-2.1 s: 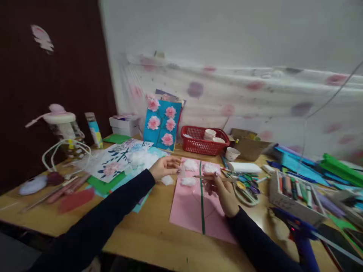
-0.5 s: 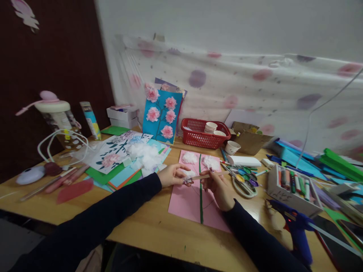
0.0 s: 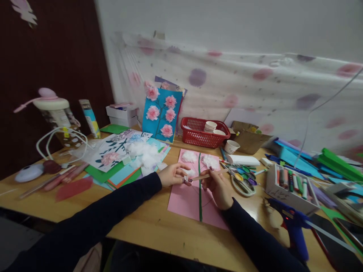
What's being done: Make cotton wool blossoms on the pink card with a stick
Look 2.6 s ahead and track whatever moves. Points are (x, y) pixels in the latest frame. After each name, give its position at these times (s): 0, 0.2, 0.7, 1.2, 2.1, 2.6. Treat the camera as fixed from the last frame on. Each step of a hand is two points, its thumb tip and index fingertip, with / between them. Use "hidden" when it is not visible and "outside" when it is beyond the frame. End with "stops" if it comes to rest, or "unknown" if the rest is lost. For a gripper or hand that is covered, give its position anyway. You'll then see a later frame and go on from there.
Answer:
small white cotton piece: (187, 180) (187, 180) (188, 182) (187, 182) (188, 173) (189, 172)
left hand: (188, 185)/(189, 171) (188, 186)/(189, 171) (190, 186)/(189, 171) (190, 185)/(190, 171) (182, 174)/(182, 160) (181, 174)/(187, 161)
right hand: (209, 169)/(202, 175) (209, 170)/(201, 175) (212, 168)/(206, 175) (209, 170)/(201, 177) (199, 173)/(194, 175) (202, 171)/(195, 174)

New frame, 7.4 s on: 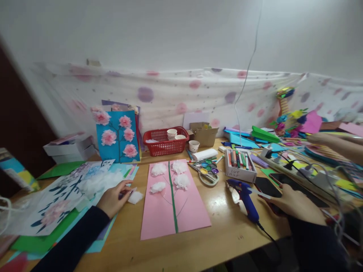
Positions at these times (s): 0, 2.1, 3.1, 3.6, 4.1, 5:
white box of markers: (240, 165) (240, 165) (231, 160) stops
small white cotton piece: hidden hidden hidden (138, 197) (141, 197) (162, 188)
left hand: (132, 191)/(133, 184) (134, 193)/(135, 186) (135, 193)/(135, 186) (137, 193)/(138, 186) (151, 186)/(148, 178) (163, 192)/(159, 181)
right hand: (261, 192)/(274, 193) (258, 174)/(251, 160) (246, 164)/(242, 163) unknown

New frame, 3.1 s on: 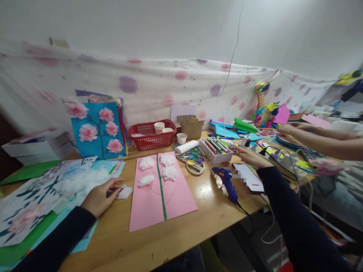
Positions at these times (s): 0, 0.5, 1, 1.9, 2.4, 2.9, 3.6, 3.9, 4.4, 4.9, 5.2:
thin pinkish stick: hidden hidden hidden (169, 178) (168, 175) (168, 176) (165, 179) (166, 177) (172, 172) (160, 177) (160, 177)
small white cotton piece: hidden (125, 192) (128, 191) (150, 181) (153, 180) (151, 181) (148, 184) (147, 182) (146, 180) (142, 181) (145, 180)
left hand: (122, 189)/(122, 182) (123, 189)/(125, 181) (138, 180)/(135, 173) (150, 184)/(147, 174) (147, 185)/(143, 170) (145, 184)/(141, 172) (149, 185)/(141, 173) (147, 186)/(141, 172) (143, 181)/(135, 170) (139, 182)/(135, 169) (140, 184)/(135, 167)

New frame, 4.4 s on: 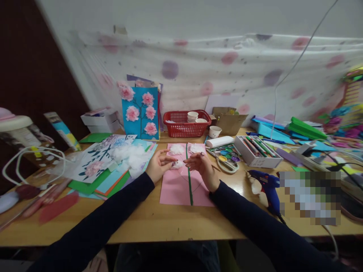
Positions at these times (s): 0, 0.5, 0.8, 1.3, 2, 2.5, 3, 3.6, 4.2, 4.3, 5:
thin pinkish stick: (205, 163) (191, 165) (190, 165) (191, 165) (184, 167) (182, 157) (187, 156) (193, 159) (206, 160) (206, 160) (198, 167)
small white cotton piece: hidden hidden hidden hidden hidden hidden hidden (149, 167) (150, 161) (152, 157) (174, 164)
left hand: (175, 164)/(168, 153) (171, 164)/(167, 151) (171, 167)/(168, 150) (171, 167)/(172, 150) (171, 181)/(172, 155) (170, 182)/(172, 155) (172, 183)/(172, 155) (152, 161)/(151, 159) (151, 159)/(147, 158) (155, 157)/(150, 155) (174, 165)/(170, 156)
right hand: (200, 154)/(192, 159) (187, 158)/(181, 166) (184, 158)/(181, 166) (185, 158)/(180, 168) (177, 162)/(178, 171) (173, 153)/(175, 164) (181, 149)/(178, 162) (192, 149)/(185, 162) (200, 150)/(193, 161) (197, 151)/(192, 159) (186, 161)/(180, 162)

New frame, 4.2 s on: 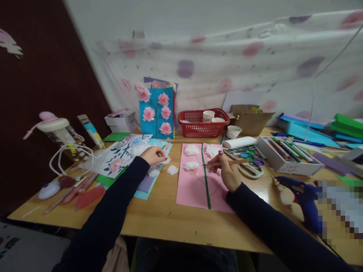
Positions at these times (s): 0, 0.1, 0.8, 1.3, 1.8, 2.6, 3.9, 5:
thin pinkish stick: (227, 163) (227, 163) (218, 170) (216, 171) (217, 168) (212, 172) (219, 162) (212, 164)
small white cotton piece: (166, 161) (169, 157) (191, 166) (190, 164) (190, 167) (193, 178) (201, 163) (200, 165)
left hand: (168, 159)/(164, 158) (172, 157)/(167, 155) (191, 167)/(187, 158) (187, 162)/(187, 155) (190, 166)/(186, 155) (196, 178)/(194, 161) (196, 165)/(203, 153) (199, 167)/(201, 153)
right hand: (220, 152)/(211, 163) (217, 153)/(210, 162) (204, 163)/(198, 164) (203, 164)/(197, 165) (215, 157)/(205, 169) (210, 159)/(203, 174) (216, 153)/(208, 163) (207, 157)/(204, 167)

